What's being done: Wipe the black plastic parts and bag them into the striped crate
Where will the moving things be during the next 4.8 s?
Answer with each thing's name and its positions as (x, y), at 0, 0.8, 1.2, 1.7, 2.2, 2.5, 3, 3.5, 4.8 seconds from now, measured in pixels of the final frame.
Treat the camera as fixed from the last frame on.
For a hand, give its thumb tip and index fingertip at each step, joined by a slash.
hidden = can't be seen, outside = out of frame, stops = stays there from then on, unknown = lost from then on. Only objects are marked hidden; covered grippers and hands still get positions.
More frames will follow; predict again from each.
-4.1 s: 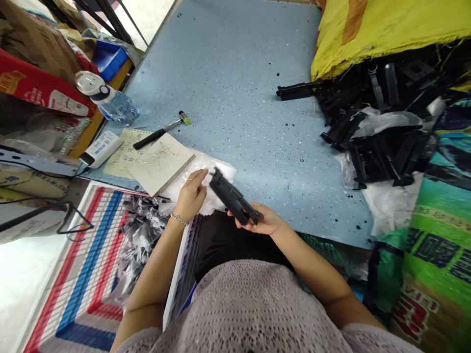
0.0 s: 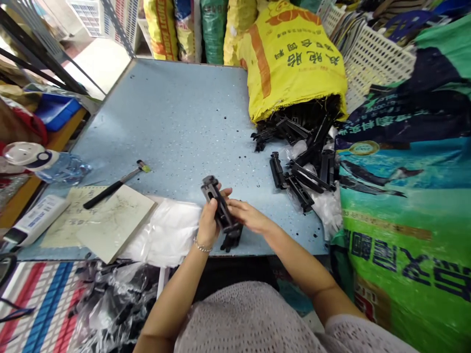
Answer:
black plastic part: (232, 236) (233, 231) (255, 220) stops
black plastic part: (218, 203) (204, 210) (226, 227) (229, 227) stops
black plastic part: (277, 171) (277, 171) (260, 172) (221, 214) (202, 222) (217, 228) (237, 211) stops
black plastic part: (309, 177) (309, 177) (309, 177) (309, 177) (309, 177) (309, 177) (317, 171) (220, 215) (220, 219)
black plastic part: (300, 193) (300, 193) (300, 193) (300, 193) (300, 193) (300, 193) (300, 193) (300, 193) (291, 185)
left hand: (212, 199)/(221, 190) (211, 203)/(205, 194) (228, 215)/(218, 198) (222, 203)/(223, 201) (206, 211)/(204, 206) (217, 217)/(208, 201) (218, 215)/(211, 198) (227, 212)/(222, 196) (230, 219)/(225, 201)
right hand: (229, 203)/(224, 208) (229, 206)/(231, 212) (263, 177)/(263, 168) (226, 190)/(228, 199) (259, 200)/(258, 205) (297, 193)/(304, 182) (304, 181)/(314, 172) (231, 205)/(235, 208) (291, 189)/(287, 185)

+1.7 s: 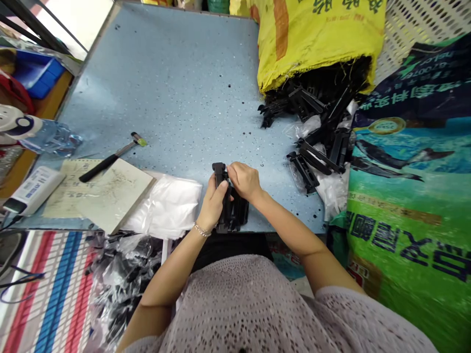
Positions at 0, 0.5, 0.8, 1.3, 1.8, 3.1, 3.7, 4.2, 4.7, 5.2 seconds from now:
black plastic part: (240, 196) (253, 187) stops
black plastic part: (222, 191) (203, 199) (218, 205) (238, 191) stops
black plastic part: (318, 158) (318, 158) (318, 158) (331, 148) (221, 192) (221, 197) (221, 193) stops
black plastic part: (304, 172) (304, 172) (304, 172) (304, 172) (304, 172) (296, 161) (210, 198) (209, 198) (217, 199) (173, 202)
left hand: (224, 180)/(224, 178) (207, 188)/(204, 183) (218, 195)/(209, 179) (219, 193)/(212, 175) (228, 189)/(224, 173) (231, 196)/(227, 178) (211, 186)/(215, 187) (205, 188)/(212, 191) (202, 205)/(200, 196) (173, 211)/(175, 210)
right hand: (228, 167)/(230, 177) (262, 179)/(261, 184) (303, 174)/(312, 162) (314, 160)/(326, 150) (233, 182)/(238, 185) (299, 168)/(295, 164) (217, 189)/(223, 197) (247, 195)/(242, 183) (218, 219)/(218, 201) (193, 209)/(186, 207)

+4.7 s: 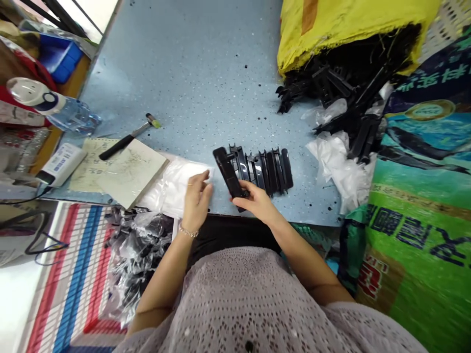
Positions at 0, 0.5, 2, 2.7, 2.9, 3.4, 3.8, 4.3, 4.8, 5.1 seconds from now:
black plastic part: (255, 174) (255, 174) (255, 174) (255, 174) (255, 174) (255, 174) (241, 177) (232, 178) (214, 186) (201, 196)
black plastic part: (240, 169) (240, 169) (225, 169) (204, 179) (201, 201) (146, 268) hidden hidden hidden hidden
black plastic part: (230, 178) (191, 175) hidden hidden hidden hidden hidden hidden hidden hidden
left hand: (214, 186)/(212, 178) (185, 191)/(186, 191) (164, 244)/(162, 245) (177, 192)/(185, 187) (177, 196)/(182, 179) (156, 266)/(160, 259) unknown
right hand: (230, 201)/(229, 184) (205, 188)/(198, 187) (237, 176)/(237, 172) (208, 191)/(206, 195) (212, 207)/(207, 213) (227, 197)/(219, 190) (251, 186)/(253, 181) (234, 187)/(226, 188) (215, 196)/(209, 200) (208, 201)/(205, 206)

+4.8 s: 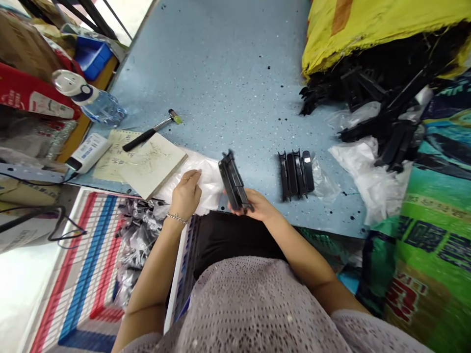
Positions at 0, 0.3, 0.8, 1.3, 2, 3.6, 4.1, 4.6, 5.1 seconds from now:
black plastic part: (305, 173) (305, 173) (305, 173) (305, 173) (305, 173) (305, 173) (305, 173) (281, 174) (221, 173)
black plastic part: (289, 175) (289, 175) (289, 175) (289, 175) (289, 175) (244, 159) (153, 257) hidden hidden
black plastic part: (234, 182) (222, 192) (167, 253) hidden hidden hidden hidden hidden hidden
clear plastic bag: (324, 179) (324, 179) (324, 179) (333, 180) (243, 170) (244, 155) (155, 259) hidden hidden
clear plastic bag: (208, 183) (209, 184) (158, 244) hidden hidden hidden hidden hidden hidden
left hand: (195, 186)/(201, 172) (208, 204)/(219, 184) (171, 256)/(173, 255) (187, 249)/(178, 262) (249, 181)/(233, 181) (245, 200)/(256, 177) (138, 258)/(138, 260) (183, 232)/(179, 244) (203, 190)/(203, 193)
right hand: (233, 193)/(226, 197) (224, 199)/(221, 203) (276, 186)/(265, 179) (338, 180)/(338, 178) (249, 169)/(250, 173) (244, 183)/(244, 160) (309, 163)/(295, 153) (285, 185)/(291, 178) (231, 180)/(222, 184)

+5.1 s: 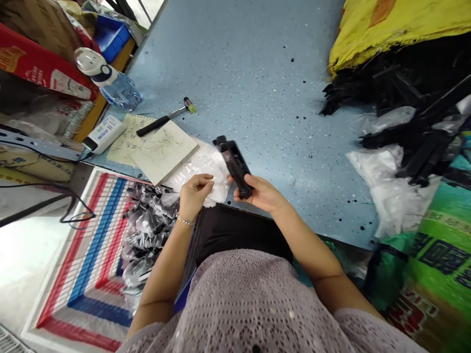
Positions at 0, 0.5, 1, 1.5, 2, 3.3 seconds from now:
black plastic part: (235, 168) (226, 167) (231, 167) (225, 189) (231, 176) hidden
clear plastic bag: (210, 176) (208, 175) (209, 177) (213, 177) (228, 169) hidden
left hand: (213, 182)/(212, 186) (216, 181)/(213, 182) (198, 182)/(209, 178) (200, 190)/(210, 164) (222, 206)/(237, 189) (178, 224)/(182, 222)
right hand: (244, 176)/(233, 179) (236, 174)/(226, 178) (237, 169)/(229, 174) (234, 201)/(237, 172) (235, 182)/(230, 177) (280, 173)/(276, 169)

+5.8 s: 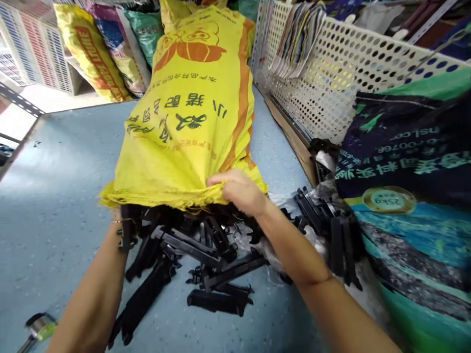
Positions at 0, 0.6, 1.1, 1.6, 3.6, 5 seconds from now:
yellow woven sack: (193, 118) (193, 149) (177, 231) stops
right hand: (219, 190)/(228, 197) (253, 192)/(254, 192) outside/(248, 350) (190, 288)/(199, 273) outside outside

